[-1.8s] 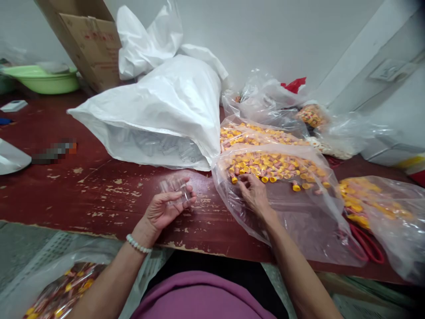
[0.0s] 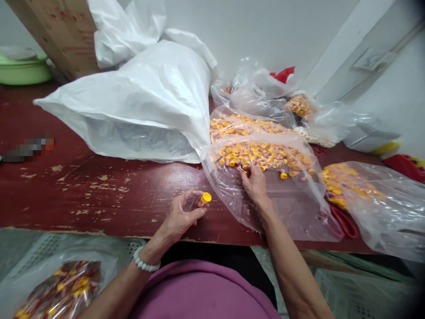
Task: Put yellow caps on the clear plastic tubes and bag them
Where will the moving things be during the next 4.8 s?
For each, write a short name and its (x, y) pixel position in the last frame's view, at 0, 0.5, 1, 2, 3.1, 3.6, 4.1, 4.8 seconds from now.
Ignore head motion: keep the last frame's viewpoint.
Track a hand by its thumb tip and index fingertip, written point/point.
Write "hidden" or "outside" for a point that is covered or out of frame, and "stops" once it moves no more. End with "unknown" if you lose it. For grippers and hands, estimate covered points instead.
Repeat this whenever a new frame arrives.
bunch of clear plastic tubes: (197, 202) (202, 208) (203, 209) (211, 210) (188, 223) (155, 236) (46, 314) outside
yellow cap with pink stem: (206, 198) (216, 207) (214, 207) (220, 211) hidden (164, 229) (59, 290) hidden
yellow cap with pink stem: (245, 168) (210, 199) (204, 201) (213, 202) hidden (145, 230) (21, 317) hidden
yellow cap with pink stem: hidden hidden (247, 165) (223, 205) hidden (155, 228) (42, 302) hidden
left hand: (209, 209)/(204, 197) (214, 214)/(215, 207) (216, 219)/(214, 211) (217, 217)/(219, 212) (206, 237)/(208, 222) (168, 241)/(174, 230) (68, 297)/(75, 284) (37, 312)/(43, 310)
right hand: (241, 171)/(242, 170) (220, 193)/(214, 184) (243, 169)/(242, 166) (227, 210)/(213, 201) (187, 243)/(185, 208) (159, 263)/(165, 203) (171, 240)/(166, 222) (167, 240)/(163, 230)

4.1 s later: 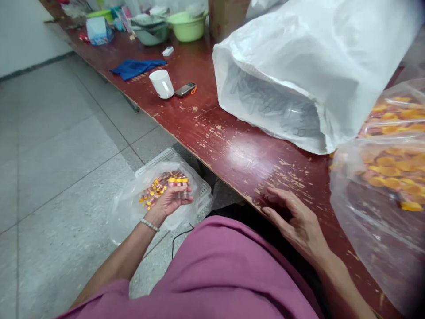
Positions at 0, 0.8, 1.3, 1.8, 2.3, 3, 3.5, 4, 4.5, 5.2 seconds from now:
bunch of clear plastic tubes: (179, 189) (167, 191) hidden hidden hidden hidden hidden hidden hidden hidden
bunch of clear plastic tubes: hidden hidden hidden hidden hidden (289, 167) (300, 179) (304, 182) (316, 181) (309, 178)
left hand: (187, 189)/(190, 184) (168, 184)/(170, 184) (175, 172)/(170, 168) (310, 127)/(306, 119) unknown
right hand: (268, 208)/(268, 191) (260, 205)/(258, 194) (267, 199)/(262, 191) (284, 192)/(280, 186) (284, 193)/(282, 186) (301, 191)/(310, 176) (295, 185)/(305, 166) (299, 182)/(299, 176) (339, 170)/(345, 163) (311, 185)/(319, 173)

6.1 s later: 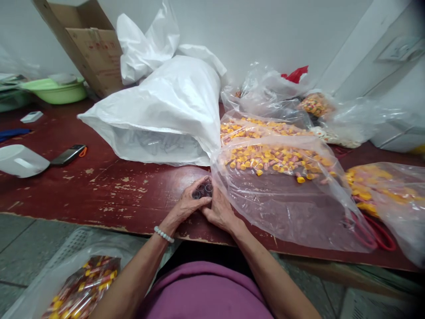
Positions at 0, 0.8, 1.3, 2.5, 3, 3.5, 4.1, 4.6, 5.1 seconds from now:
bunch of clear plastic tubes: (203, 190) (191, 186) (191, 185) (202, 200) (209, 218) (219, 250) (209, 216) stops
yellow cap with pink stem: hidden hidden hidden (257, 181) (222, 209) (220, 209) (218, 209) (223, 211) (219, 208)
yellow cap with pink stem: hidden hidden hidden hidden hidden hidden (249, 183) (230, 208) (218, 208)
left hand: (211, 198)/(208, 178) (206, 191)/(198, 180) (208, 189)/(199, 179) (213, 207)/(211, 195) (219, 228)/(221, 215) (222, 248)/(228, 247) (224, 229)/(220, 215) (225, 232)/(224, 218) (228, 239)/(232, 233)
right hand: (203, 204)/(209, 178) (278, 187)/(277, 177) unknown

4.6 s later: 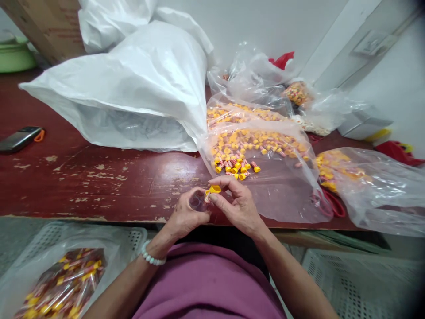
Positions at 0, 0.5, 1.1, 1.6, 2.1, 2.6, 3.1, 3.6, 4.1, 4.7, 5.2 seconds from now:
bunch of clear plastic tubes: (199, 201) (197, 199) (195, 197) (208, 206) (220, 219) (205, 201) (211, 206) (203, 205) (187, 212) (122, 252) hidden
yellow cap with pink stem: (208, 194) (204, 191) (199, 187) hidden hidden hidden hidden hidden hidden hidden hidden
yellow cap with pink stem: (214, 190) (203, 191) (191, 193) (214, 207) (227, 223) (208, 200) (210, 205) (198, 200) hidden hidden hidden
yellow cap with pink stem: hidden hidden (245, 174) (218, 196) (223, 212) (203, 191) (213, 196) (205, 194) hidden hidden hidden
yellow cap with pink stem: hidden hidden hidden (264, 163) (264, 163) (261, 164) (218, 206) (207, 202) hidden hidden hidden
left hand: (210, 214)/(209, 201) (213, 219)/(217, 214) (208, 205)/(203, 190) (207, 212)/(216, 191) (218, 224)/(228, 212) (212, 211)/(213, 198) (211, 212)/(216, 202) (212, 218)/(214, 202) (202, 227)/(204, 216) (128, 255)/(132, 239) unknown
right hand: (210, 197)/(209, 187) (202, 185)/(199, 168) (243, 175)/(243, 173) (223, 201)/(207, 192) (220, 170)/(216, 156) (257, 166)/(255, 161) (226, 186)/(219, 169) (219, 186)/(216, 161) (188, 225)/(181, 205) (148, 252)/(138, 218) (161, 225)/(159, 206)

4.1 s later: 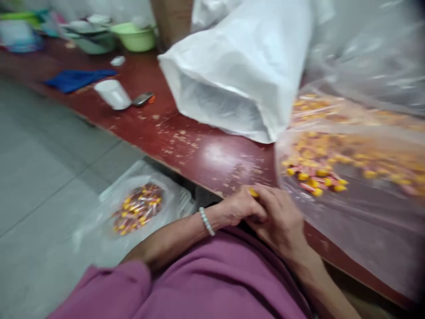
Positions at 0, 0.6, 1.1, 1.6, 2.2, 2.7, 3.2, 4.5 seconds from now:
bunch of clear plastic tubes: (252, 198) (188, 202) hidden hidden hidden hidden hidden hidden
bunch of clear plastic tubes: hidden hidden hidden hidden hidden hidden (230, 130) (232, 158)
left hand: (265, 220)/(269, 211) (192, 207)/(195, 196) unknown
right hand: (247, 210)/(250, 189) (205, 212)/(206, 183) (218, 197)/(220, 180) (236, 176)/(234, 164) (248, 155)/(249, 145) (247, 155)/(248, 143) (250, 154)/(256, 139) (259, 164)/(258, 160)

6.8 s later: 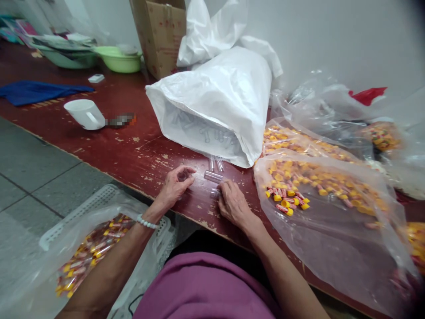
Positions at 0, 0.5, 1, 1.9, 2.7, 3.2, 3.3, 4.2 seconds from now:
bunch of clear plastic tubes: (213, 180) (224, 183) (226, 186) (230, 194) (242, 205) (239, 207) (235, 209) (233, 205)
yellow cap with pink stem: hidden hidden hidden hidden (303, 211) (273, 208) (276, 209) (247, 206)
left hand: (194, 178)/(195, 173) (213, 179)/(220, 176) (231, 204)/(236, 176) (242, 204)/(239, 187) (250, 217)/(251, 200) (247, 220)/(248, 202) (244, 222)/(245, 203) (244, 215)/(241, 197)
right hand: (224, 196)/(217, 190) (231, 193)/(234, 182) (226, 187)/(237, 173) (290, 213)/(283, 202) (295, 212)/(292, 203) (282, 218)/(274, 204) (283, 222)/(276, 206) (305, 202)/(304, 198)

